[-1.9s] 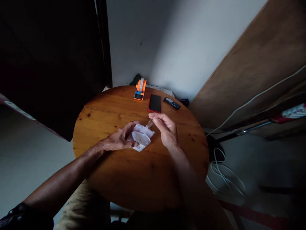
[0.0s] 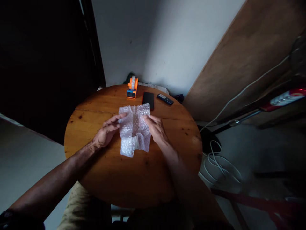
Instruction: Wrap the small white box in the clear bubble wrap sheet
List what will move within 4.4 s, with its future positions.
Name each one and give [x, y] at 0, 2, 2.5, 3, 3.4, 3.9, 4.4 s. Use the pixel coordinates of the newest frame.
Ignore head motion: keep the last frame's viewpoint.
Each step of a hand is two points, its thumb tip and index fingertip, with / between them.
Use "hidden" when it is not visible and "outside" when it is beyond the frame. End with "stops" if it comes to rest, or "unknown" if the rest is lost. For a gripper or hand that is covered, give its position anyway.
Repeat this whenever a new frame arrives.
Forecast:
clear bubble wrap sheet: [135, 129] [132, 127] [133, 130] [134, 142] [132, 138] stops
small white box: hidden [133, 135] [133, 135] [133, 135] [142, 127] [167, 122] [170, 122]
left hand: [122, 126]/[127, 116] [121, 165]/[131, 160] [130, 149]/[132, 125] [137, 161]/[131, 126] [138, 162]/[131, 128] [139, 162]/[135, 133] [134, 141]/[129, 125]
right hand: [143, 115]/[142, 123] [152, 120]/[150, 115] [152, 119]/[151, 114] [144, 123]/[140, 114] [144, 131]/[140, 125] [157, 122]/[159, 112] [141, 130]/[140, 123]

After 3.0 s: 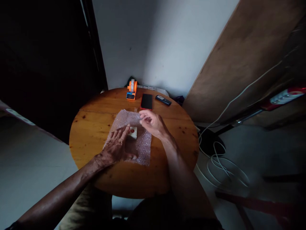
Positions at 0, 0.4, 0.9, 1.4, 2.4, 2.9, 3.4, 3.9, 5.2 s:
small white box: [132, 132] [140, 125] [164, 120] [168, 121] [168, 121] [168, 121] [168, 121] [168, 121] [122, 126]
left hand: [135, 157]/[130, 124] [136, 157]/[130, 126] [137, 157]/[134, 131] [132, 138]/[128, 124] [120, 115]/[120, 111] [123, 111]/[121, 109] [119, 108]/[119, 106] [134, 143]/[136, 129] unknown
right hand: [141, 121]/[138, 113] [142, 129]/[138, 123] [154, 120]/[156, 111] [139, 128]/[138, 121] [144, 125]/[144, 120] [144, 125]/[145, 120] [144, 125]/[144, 119] [144, 125]/[144, 120] [128, 122]/[124, 117]

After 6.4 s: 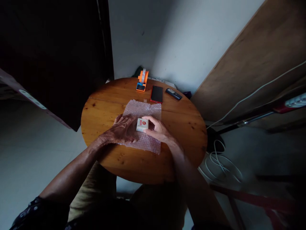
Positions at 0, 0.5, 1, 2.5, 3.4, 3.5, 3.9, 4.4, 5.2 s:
clear bubble wrap sheet: [142, 126] [142, 126] [142, 124] [144, 119] [141, 116] [142, 116] [141, 117] [140, 117] [147, 115]
left hand: [135, 141]/[136, 117] [130, 140]/[134, 127] [132, 139]/[134, 140] [146, 122]/[139, 123] [145, 120]/[141, 118] [141, 119]/[139, 116] [127, 120]/[129, 113] [125, 124]/[120, 123] [142, 120]/[140, 123]
right hand: [144, 130]/[140, 120] [145, 131]/[141, 118] [144, 130]/[141, 118] [152, 123]/[153, 124] [142, 127]/[141, 127] [141, 128]/[140, 125] [140, 129]/[138, 125] [141, 127]/[137, 124] [144, 129]/[141, 123]

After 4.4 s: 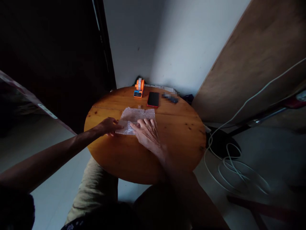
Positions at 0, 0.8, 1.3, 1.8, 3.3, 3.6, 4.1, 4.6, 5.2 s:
clear bubble wrap sheet: [136, 121] [141, 118] [143, 122] [145, 122] [138, 120] stops
left hand: [122, 127]/[119, 127] [135, 123]/[134, 125] [137, 127]/[139, 127] [137, 129]/[142, 126] [139, 127]/[137, 121] [139, 128]/[138, 123] [139, 129]/[142, 126] [139, 129]/[142, 127] [139, 128]/[138, 127]
right hand: [136, 130]/[132, 127] [139, 131]/[136, 126] [151, 120]/[149, 119] [151, 127]/[158, 121] [142, 130]/[137, 117] [144, 126]/[139, 114] [148, 117]/[146, 110] [141, 118]/[142, 116] [140, 119]/[139, 119]

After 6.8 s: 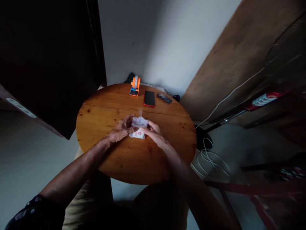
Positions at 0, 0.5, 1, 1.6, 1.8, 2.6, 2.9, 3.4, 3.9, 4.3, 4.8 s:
clear bubble wrap sheet: [139, 127] [136, 131] [136, 131] [137, 130] [135, 129] [133, 130] [133, 128] stops
small white box: [138, 133] [136, 133] [136, 132] [137, 130] [135, 129] stops
left hand: [139, 128]/[137, 116] [139, 127]/[136, 117] [139, 127]/[136, 116] [137, 124]/[134, 114] [136, 122]/[133, 113] [135, 122]/[133, 117] [128, 117]/[126, 114] [126, 117]/[125, 115] [126, 119]/[126, 117] [128, 121]/[127, 123] [134, 124]/[126, 127]
right hand: [140, 127]/[138, 124] [139, 127]/[138, 132] [141, 125]/[139, 122] [137, 118]/[137, 120] [137, 121]/[135, 122] [137, 128]/[136, 131] [148, 116]/[146, 118] [141, 124]/[142, 126] [144, 121]/[144, 116] [143, 117]/[143, 118] [133, 112]/[135, 114]

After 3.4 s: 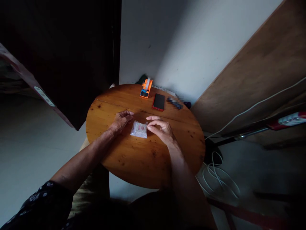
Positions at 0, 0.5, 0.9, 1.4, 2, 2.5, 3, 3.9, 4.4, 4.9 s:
left hand: [134, 117]/[133, 115] [134, 119]/[134, 117] [135, 121]/[134, 123] [141, 125]/[132, 126] [139, 125]/[134, 129] [141, 126]/[133, 130] [141, 125]/[133, 129] [139, 125]/[134, 130] [139, 125]/[134, 129] [133, 121]/[129, 126]
right hand: [148, 126]/[148, 128] [151, 124]/[152, 118] [151, 119]/[150, 120] [141, 113]/[143, 115] [142, 129]/[138, 130] [155, 125]/[150, 123] [144, 113]/[145, 120] [141, 132]/[137, 129] [146, 132]/[142, 130] [155, 127]/[151, 126]

